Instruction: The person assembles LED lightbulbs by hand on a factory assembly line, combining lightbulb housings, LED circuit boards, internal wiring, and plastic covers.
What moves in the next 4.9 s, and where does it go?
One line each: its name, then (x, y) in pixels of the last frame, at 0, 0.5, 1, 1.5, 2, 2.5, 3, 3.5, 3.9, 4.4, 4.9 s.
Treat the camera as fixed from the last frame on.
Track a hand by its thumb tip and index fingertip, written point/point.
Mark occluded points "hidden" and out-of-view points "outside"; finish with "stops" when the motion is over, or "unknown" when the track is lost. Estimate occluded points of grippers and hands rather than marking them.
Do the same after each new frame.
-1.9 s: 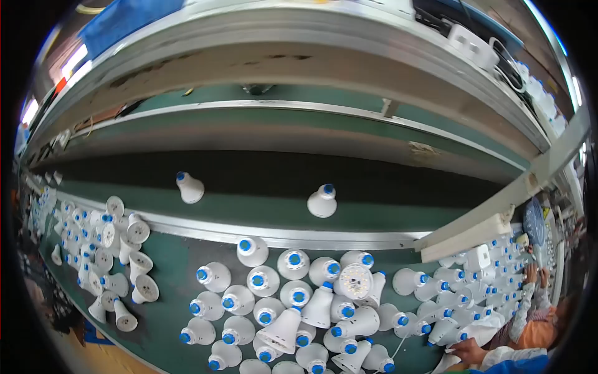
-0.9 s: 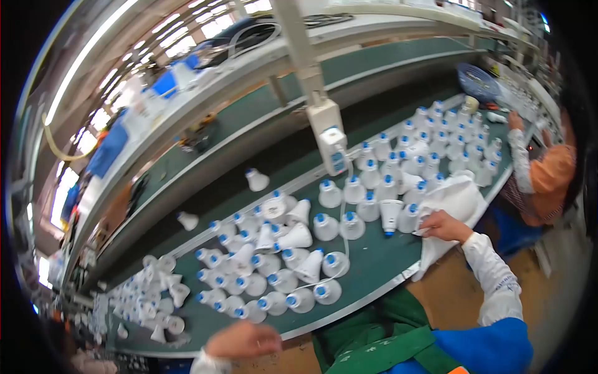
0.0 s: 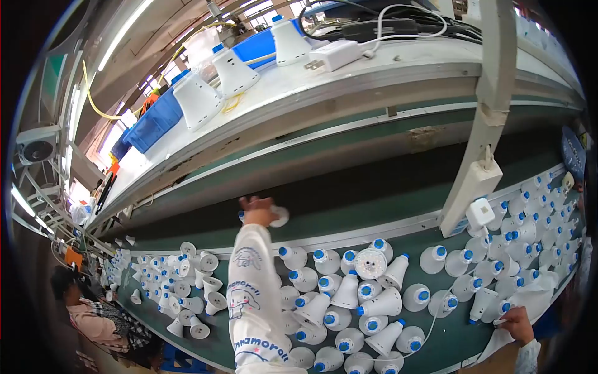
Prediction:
white piping bag of glue: (530, 299) (529, 301) (528, 307) (530, 307) (535, 313) (536, 309) (532, 319) (492, 338) (497, 341) (492, 346) (489, 347)
white bulb housing with blue tip: (278, 216) (253, 223) (204, 305) (215, 312) hidden hidden hidden hidden hidden hidden hidden
white bulb housing with blue tip: (243, 216) (218, 264) (193, 317) hidden hidden hidden hidden hidden hidden hidden hidden
white charging cable: (435, 318) (435, 318) (435, 318) (435, 318) (435, 318) (435, 318) (435, 318) (435, 318) (448, 305) (420, 273) (414, 266)
left hand: (274, 220)/(270, 206) (249, 228)/(240, 220) (189, 307)/(187, 301) (199, 302)/(189, 301) outside (489, 347)/(488, 346) (475, 361)/(472, 358) outside (459, 334)/(468, 326) (435, 305)/(437, 296) (417, 305)/(417, 300)
right hand: (497, 330)/(500, 323) (499, 326)/(502, 320) (500, 326)/(498, 324) (498, 324)/(499, 314) (502, 332)/(500, 321) (504, 332)/(503, 323) (497, 346)/(495, 338) outside/(450, 373) outside/(448, 373) outside outside/(442, 371)

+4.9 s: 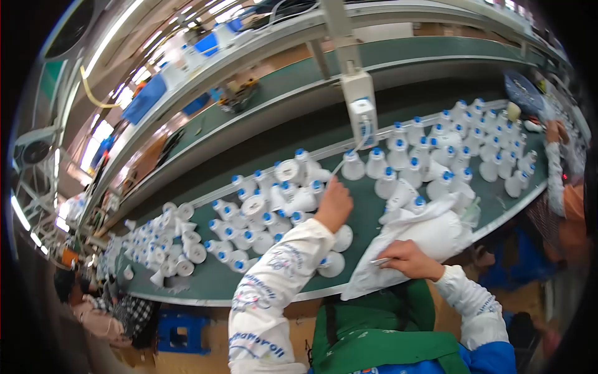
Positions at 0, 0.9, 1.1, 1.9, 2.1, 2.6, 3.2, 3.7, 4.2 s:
white charging cable: (335, 173) (362, 185) stops
left hand: (345, 206)/(344, 203) (338, 260)/(349, 235) (333, 255)/(351, 233) (386, 186)/(374, 175) (387, 206)/(376, 186) (345, 179)/(337, 157) (337, 184)/(336, 169) (361, 171)/(349, 148) (357, 168)/(345, 153)

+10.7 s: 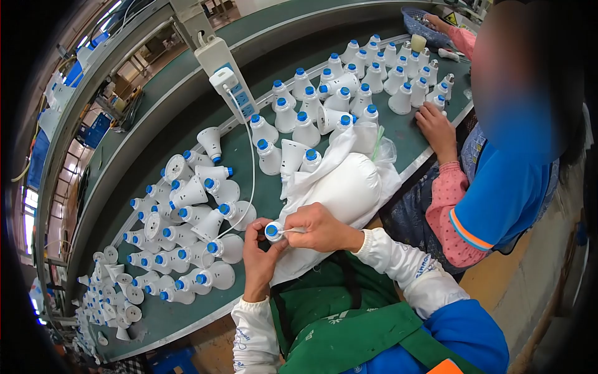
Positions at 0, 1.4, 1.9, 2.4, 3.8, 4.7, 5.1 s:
white piping bag of glue: (340, 190) (358, 192) (358, 190) (351, 200) (355, 188) (339, 195) (334, 196)
white bulb housing with blue tip: (275, 232) (369, 146) (404, 116) (406, 145) (400, 126) stops
white bulb housing with blue tip: (367, 119) hidden hidden hidden (380, 109) (265, 251) (269, 236)
left hand: (288, 242)/(271, 224) (374, 155)/(355, 124) (410, 120)/(397, 100) (409, 154)/(403, 129) (377, 107)/(375, 93) (275, 258)/(251, 236) (281, 241)/(263, 226)
right hand: (290, 237)/(293, 234) (297, 244)/(293, 236) (298, 242)/(293, 237) (287, 239)/(274, 223) (287, 242)/(274, 219) (288, 246)/(287, 236) (288, 245)/(295, 238)

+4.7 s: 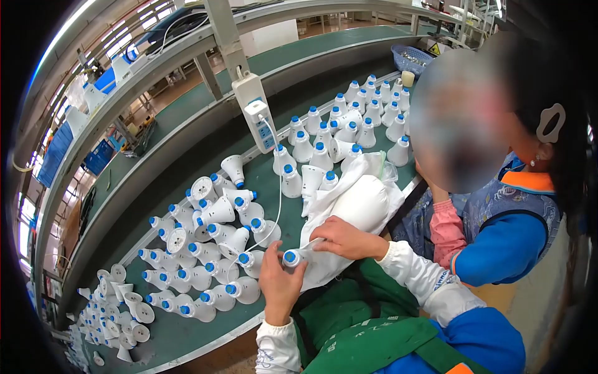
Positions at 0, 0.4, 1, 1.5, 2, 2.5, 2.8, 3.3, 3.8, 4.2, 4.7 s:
white bulb housing with blue tip: (294, 259) (297, 247) (297, 246) (296, 246) (298, 244) stops
left hand: (304, 265)/(282, 246) (308, 251)/(292, 237) (303, 251)/(290, 238) (304, 250)/(290, 237) (307, 249)/(291, 234) (311, 252)/(294, 236) (311, 254)/(295, 237) (308, 253)/(294, 233) stops

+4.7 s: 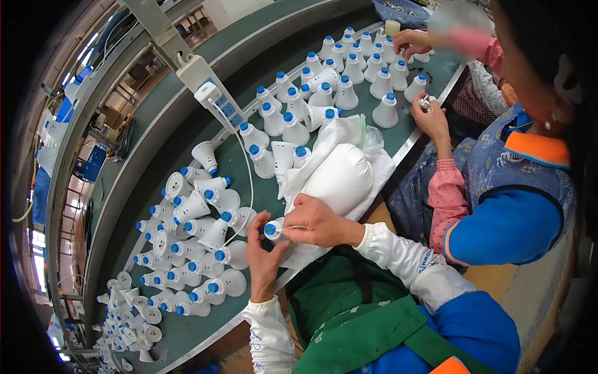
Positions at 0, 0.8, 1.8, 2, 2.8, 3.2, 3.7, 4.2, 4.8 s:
white piping bag of glue: (335, 181) (335, 182) (342, 180) (352, 184) (360, 182) (346, 176) (336, 179) (329, 187) (325, 188)
white bulb housing with blue tip: (275, 229) (274, 228) (280, 177) (378, 134) (402, 119) stops
white bulb housing with blue tip: (321, 96) (321, 96) (321, 96) (321, 96) (321, 96) (327, 80) (318, 56) (255, 270) (256, 255)
left hand: (285, 241)/(270, 220) (287, 237)/(273, 220) (284, 195)/(263, 161) (391, 140)/(380, 114) (407, 124)/(396, 98) (344, 98)/(336, 77) (318, 68)/(298, 54) (265, 277)/(242, 268) (309, 233)/(290, 215)
right hand: (288, 236)/(293, 234) (288, 237)/(293, 233) (286, 236)/(297, 234) (285, 234)/(284, 229) (291, 238)/(284, 229) (286, 237)/(279, 224) (285, 242)/(288, 234) (289, 249)/(274, 231) (296, 239)/(285, 222)

